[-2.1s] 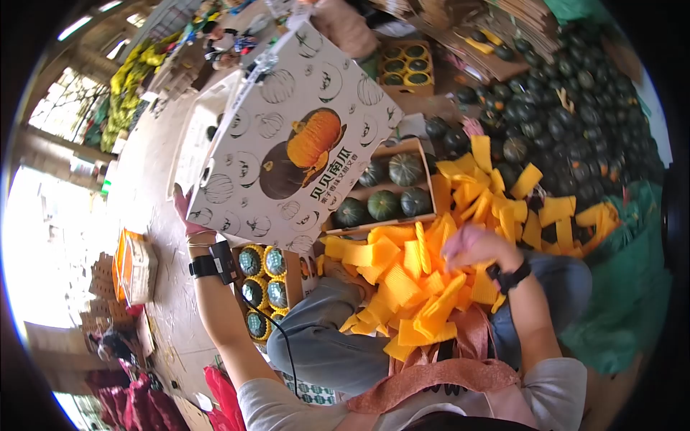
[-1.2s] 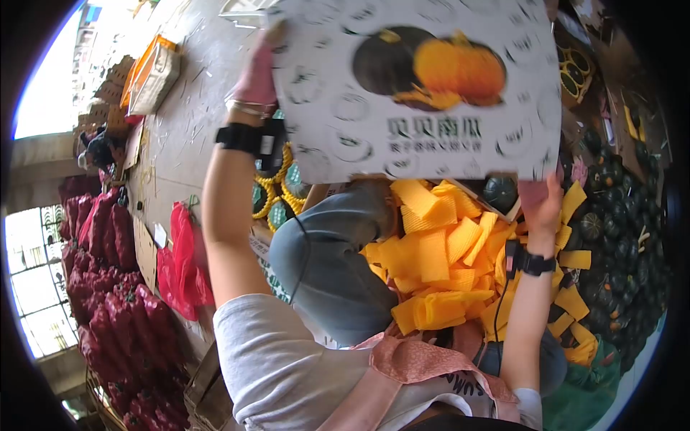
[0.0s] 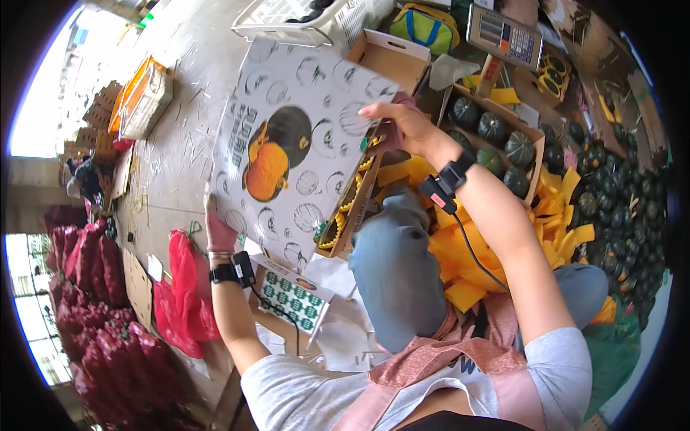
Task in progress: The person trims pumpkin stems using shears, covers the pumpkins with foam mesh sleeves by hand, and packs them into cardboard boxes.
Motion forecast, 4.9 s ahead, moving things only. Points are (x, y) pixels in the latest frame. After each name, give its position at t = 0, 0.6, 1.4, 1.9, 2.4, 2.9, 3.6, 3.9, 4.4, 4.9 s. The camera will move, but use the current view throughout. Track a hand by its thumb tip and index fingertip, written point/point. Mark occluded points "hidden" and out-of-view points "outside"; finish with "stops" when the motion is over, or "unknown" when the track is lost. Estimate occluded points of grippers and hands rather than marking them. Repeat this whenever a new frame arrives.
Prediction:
white printed pumpkin box lid: (293, 151) (305, 172) (310, 172) (308, 176) (309, 172) (306, 172) (311, 170) (315, 176) (307, 171) (312, 161)
left hand: (209, 194)/(227, 180) (236, 198)/(255, 199) (238, 206)/(257, 196) (247, 217)/(269, 208) (284, 234)/(298, 225) (254, 219)/(273, 219) (256, 200)/(248, 198) (253, 205)/(256, 204) (249, 205)/(264, 203) (252, 192)/(228, 195)
right hand: (367, 109)/(361, 102) (364, 113)/(366, 122) (368, 121)/(363, 129) (366, 121)/(363, 130) (360, 128)/(359, 128) (363, 131)/(361, 127) (353, 130)/(362, 112) (358, 134)/(360, 134) (348, 131)/(357, 136) (427, 158)/(435, 162)

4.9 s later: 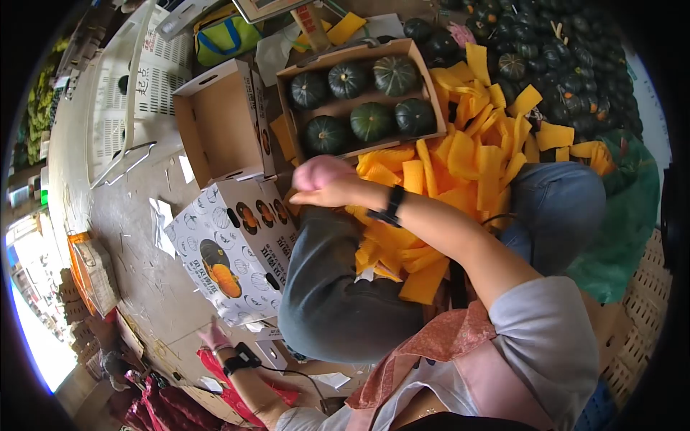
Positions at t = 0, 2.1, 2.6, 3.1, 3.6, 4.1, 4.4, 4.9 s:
green pumpkin with lighter patch: (371, 121) (371, 121) (371, 121) (371, 121) (371, 121) (407, 117) (412, 113) (413, 108)
yellow foam mesh sleeve: hidden (488, 209) (493, 212) (474, 246) (374, 126) (406, 109) (410, 103) (413, 104)
left hand: (209, 311)/(199, 321) (453, 205)/(458, 204) (485, 210)/(479, 201) (457, 254)/(460, 246) (358, 109)/(352, 111) (387, 98)/(383, 97) (384, 97)/(382, 101) (389, 89)/(372, 87)
right hand: (295, 192)/(307, 187) (498, 202)/(506, 181) (488, 198)/(485, 184) (490, 226)/(500, 210) (389, 113)/(394, 121) (418, 93)/(424, 101) (417, 81)/(422, 87) (422, 79)/(427, 83)

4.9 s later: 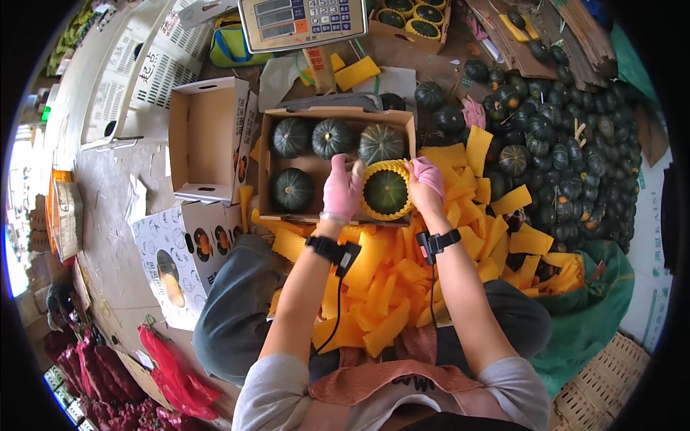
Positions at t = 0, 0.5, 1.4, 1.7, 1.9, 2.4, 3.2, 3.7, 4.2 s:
green pumpkin with lighter patch: (386, 191) (384, 194) (331, 187) (344, 186) (335, 179) stops
dark green ribbed pumpkin: (331, 138) (331, 138) (331, 138) (331, 138) (335, 134) (375, 192) (365, 192) stops
yellow foam mesh sleeve: (386, 189) (386, 186) (331, 191) (346, 186) (334, 183) stops
yellow foam mesh sleeve: hidden hidden hidden hidden hidden (452, 182) (461, 211) (432, 309) (410, 337)
left hand: (367, 166)/(352, 157) (388, 208)/(380, 171) (309, 216)/(322, 157) (325, 208)/(333, 160) (353, 156)/(343, 117) (370, 219)/(389, 192) (403, 310)/(402, 291) (437, 332)/(423, 316) (383, 348)/(395, 338)
right hand: (407, 161)/(411, 165) (397, 196)/(400, 183) (356, 204)/(358, 181) (382, 206)/(372, 195) (448, 182)/(450, 174) (436, 182)/(443, 184) (442, 218)/(452, 215) (435, 319)/(432, 303) (427, 329)/(435, 294)

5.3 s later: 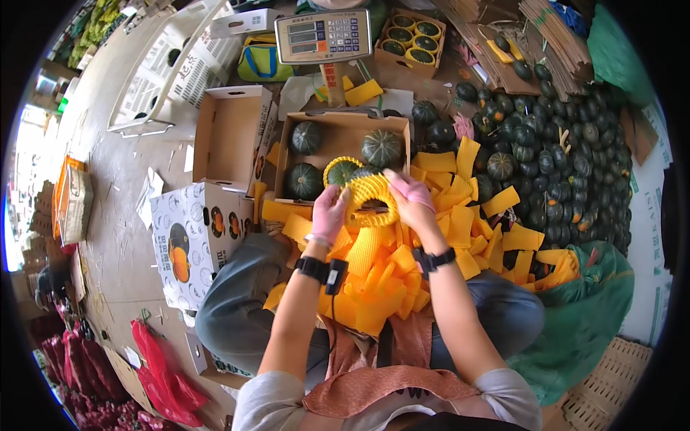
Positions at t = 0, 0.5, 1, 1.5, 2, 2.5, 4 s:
dark green ribbed pumpkin: (367, 181) (346, 185) (354, 176) (346, 176) (345, 172) (347, 174) (343, 141)
yellow foam mesh sleeve: (371, 199) (346, 183) (354, 179) (346, 172) (344, 176) (347, 177) (343, 142)
left hand: (351, 192)/(351, 196) (332, 169)/(328, 165) (329, 154)/(330, 162) (344, 178)/(341, 163) (344, 190)/(335, 159) (343, 193)/(333, 159) (324, 153)/(318, 120)
right hand: (389, 182)/(385, 174) (361, 170)/(358, 161) (369, 157)/(366, 146) (357, 170)/(358, 164) (357, 171)/(353, 160) (369, 177)/(351, 161) (422, 176)/(431, 172)

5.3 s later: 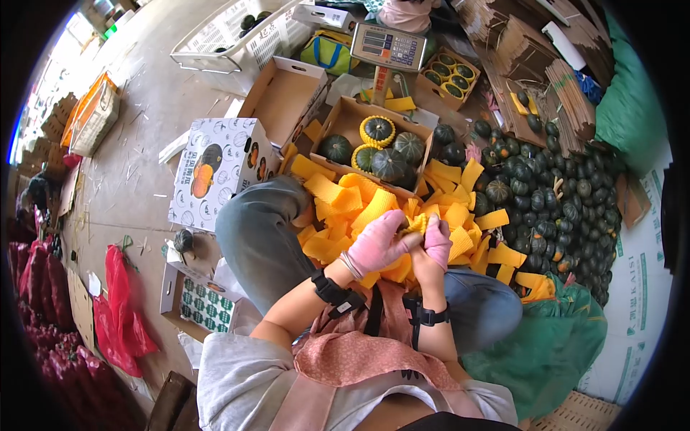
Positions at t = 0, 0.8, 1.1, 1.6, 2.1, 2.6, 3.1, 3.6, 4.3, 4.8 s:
dark green round pumpkin: (388, 165) (388, 165) (388, 165) (388, 165) (379, 154) (381, 153) (348, 104) (352, 120) stops
dark green squat pumpkin: (335, 150) (335, 150) (335, 150) (335, 150) (335, 150) (335, 150) (335, 151) (341, 152) (383, 172) (383, 172)
yellow foam mesh sleeve: (416, 225) (415, 246) (399, 277) (387, 171) (378, 162) (380, 159) (344, 106) (351, 122) stops
yellow foam mesh sleeve: hidden hidden hidden hidden hidden hidden hidden hidden (421, 217) (416, 237)
left hand: (415, 239)/(405, 226) (405, 242)/(405, 235) (385, 269)/(384, 267) (380, 156)/(377, 154) (365, 138)/(364, 142) (370, 144)/(370, 139) (341, 159)/(336, 134) (344, 163)/(345, 134) (420, 218)/(421, 231) (418, 248)/(408, 241)
right hand: (412, 232)/(425, 211) (408, 239)/(415, 221) (416, 271)/(417, 253) (404, 159)/(404, 156) (396, 145)/(397, 141) (392, 157)/(395, 151) (334, 114)/(347, 95) (402, 134)/(408, 138) (417, 242)/(424, 244) (419, 242)/(431, 251)

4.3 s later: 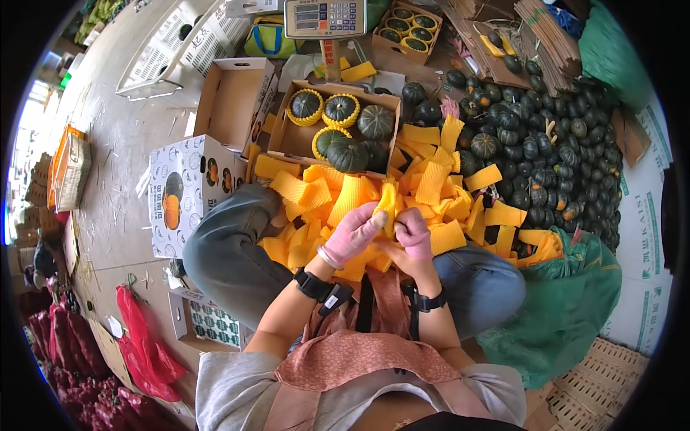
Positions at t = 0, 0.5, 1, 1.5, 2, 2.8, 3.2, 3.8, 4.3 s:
dark green squat pumpkin: (347, 155) (347, 155) (347, 155) (347, 155) (347, 155) (335, 140) (332, 136) (334, 128) (286, 124)
yellow foam mesh sleeve: (388, 208) (383, 233) (389, 247) (380, 257) (368, 172) (335, 137) (332, 136) (334, 130) (283, 123)
left hand: (384, 212)/(390, 223) (386, 247)/(376, 239) (367, 239)/(378, 233) (376, 265)/(378, 260) (349, 164)/(348, 166) (314, 121)/(314, 124) (310, 120)/(308, 114) (313, 126)/(314, 118) (278, 152)/(264, 142)
right hand: (389, 235)/(397, 236) (388, 238)/(403, 247) (404, 247)/(413, 227) (385, 247)/(399, 246) (394, 161)/(388, 163) (348, 118)/(356, 127) (351, 119)/(352, 117) (335, 127)/(358, 107) (279, 143)/(288, 104)

